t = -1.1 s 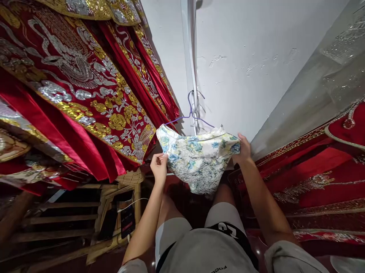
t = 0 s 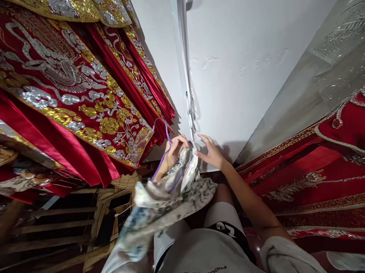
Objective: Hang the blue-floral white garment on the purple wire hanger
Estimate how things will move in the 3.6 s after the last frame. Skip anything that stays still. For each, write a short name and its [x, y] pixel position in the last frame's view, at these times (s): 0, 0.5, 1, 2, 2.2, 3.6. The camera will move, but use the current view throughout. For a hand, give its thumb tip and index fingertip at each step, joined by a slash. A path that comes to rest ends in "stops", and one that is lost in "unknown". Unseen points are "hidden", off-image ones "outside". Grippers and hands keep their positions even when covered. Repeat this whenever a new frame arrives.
blue-floral white garment: [168, 203] [186, 161] [192, 157] [188, 154] [191, 150] [193, 151]
purple wire hanger: [171, 155] [203, 123] [192, 128] stops
left hand: [176, 138]/[186, 148] [155, 145]/[172, 143] [181, 166]/[180, 162] [183, 177]/[172, 173] [195, 177]/[193, 176] [151, 149]/[155, 151]
right hand: [194, 154]/[194, 141] [233, 133]/[233, 138] [221, 128]/[218, 121] [196, 171]/[199, 179] [193, 174]/[195, 180] [198, 162]/[201, 168]

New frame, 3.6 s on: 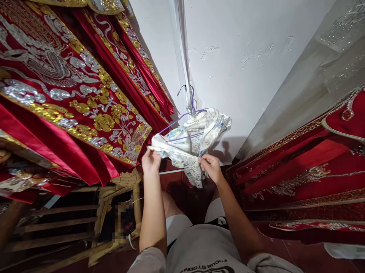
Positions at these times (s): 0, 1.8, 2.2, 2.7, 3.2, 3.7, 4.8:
blue-floral white garment: [193, 147] [205, 159] [198, 170] [191, 162] [202, 157] [211, 158] [188, 201]
purple wire hanger: [190, 121] [190, 121] [190, 121] [199, 126] [197, 123] [196, 124] [184, 153]
left hand: [151, 146]/[154, 148] [199, 165]/[195, 167] [184, 180]/[181, 183] [164, 143]/[164, 145] [166, 132]/[171, 130] [179, 121]/[181, 123] [189, 136]/[180, 151]
right hand: [199, 159]/[201, 165] [205, 132]/[210, 136] [200, 127]/[202, 132] [214, 140]/[222, 143] [232, 134]/[233, 127] unknown

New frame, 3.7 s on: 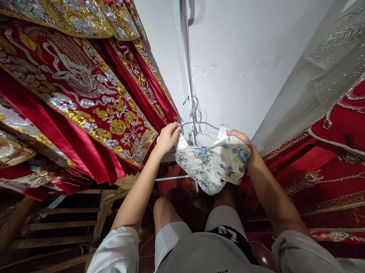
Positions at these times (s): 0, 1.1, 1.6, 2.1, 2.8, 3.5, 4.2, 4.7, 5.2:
blue-floral white garment: [211, 162] [187, 199] [191, 161] [194, 156] [196, 151] [188, 157] [189, 151] [204, 167] [194, 176]
purple wire hanger: [197, 130] [185, 153] [203, 127] [187, 127] stops
left hand: [182, 127]/[184, 129] [190, 139]/[182, 153] [195, 101]/[197, 114] [157, 154]/[171, 151] [195, 172]/[196, 176] [186, 154]/[186, 147] [151, 155]/[153, 159] [201, 162]/[202, 163] [185, 187]/[178, 189]

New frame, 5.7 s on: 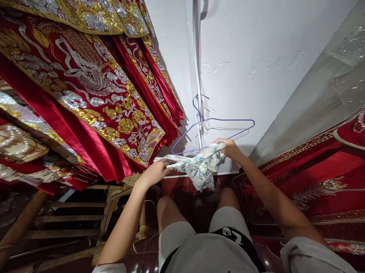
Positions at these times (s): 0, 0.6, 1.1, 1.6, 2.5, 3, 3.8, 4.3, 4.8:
blue-floral white garment: [200, 166] [205, 168] [213, 157] [212, 158] [214, 212] [198, 157] [193, 157] [196, 154] [203, 153]
purple wire hanger: [208, 132] [204, 131] [198, 125] [199, 126] [215, 171] [221, 123] [202, 127] stops
left hand: [172, 167]/[169, 172] [178, 143]/[181, 134] [171, 135]/[171, 133] [176, 134]/[178, 131] [219, 162]/[220, 162] [162, 153]/[182, 156] [190, 178]/[187, 173] [201, 184]/[197, 180] [209, 186]/[211, 189]
right hand: [219, 149]/[213, 147] [229, 147]/[227, 130] [246, 140]/[236, 147] [251, 128]/[242, 133] unknown

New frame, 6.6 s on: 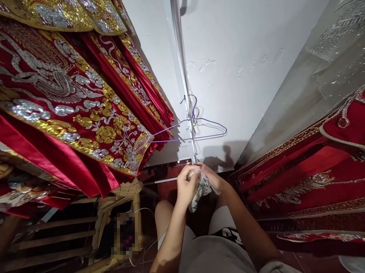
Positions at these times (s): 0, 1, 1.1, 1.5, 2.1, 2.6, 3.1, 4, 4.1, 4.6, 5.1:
blue-floral white garment: [202, 187] [202, 171] [198, 173] [189, 174] [192, 174] [203, 163] [197, 161] [178, 208] [163, 205] [179, 175] [192, 159]
purple wire hanger: [190, 128] [190, 128] [190, 128] [190, 128] [202, 135] [200, 129] [197, 127] [176, 145] [179, 143] [175, 155] [190, 130]
left hand: [198, 170]/[199, 171] [189, 176]/[187, 180] [179, 181]/[170, 190] [163, 177]/[165, 179] [177, 135]/[179, 135] [170, 138]/[168, 142] unknown

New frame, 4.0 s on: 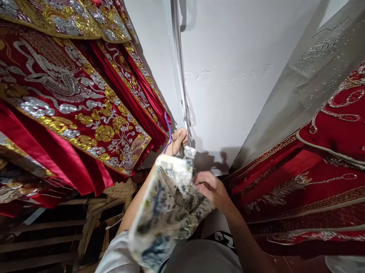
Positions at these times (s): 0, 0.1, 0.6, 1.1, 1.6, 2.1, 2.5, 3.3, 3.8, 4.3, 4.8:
blue-floral white garment: [170, 206] [156, 203] [172, 176] [187, 161] [182, 162] [181, 163] [184, 157] [185, 156] [183, 160] [181, 155] [198, 164]
purple wire hanger: [170, 144] [172, 142] [169, 154] [185, 133] [179, 132] stops
left hand: [189, 131]/[187, 138] [196, 129]/[192, 135] [168, 144]/[182, 142] [164, 175]/[172, 169] [177, 180]/[175, 174] [181, 185]/[179, 179] [189, 188]/[186, 183] [194, 186]/[195, 191] [176, 151]/[174, 141] [136, 148]/[142, 147] [181, 161]/[183, 161]
right hand: [199, 186]/[196, 177] [199, 174]/[201, 160] [205, 128]/[214, 136] [218, 121]/[220, 129] [192, 170]/[186, 167] [190, 175]/[193, 185] [190, 180]/[195, 191] [192, 162]/[196, 168] [184, 140]/[186, 146] [190, 165]/[193, 170] [191, 172]/[191, 166]

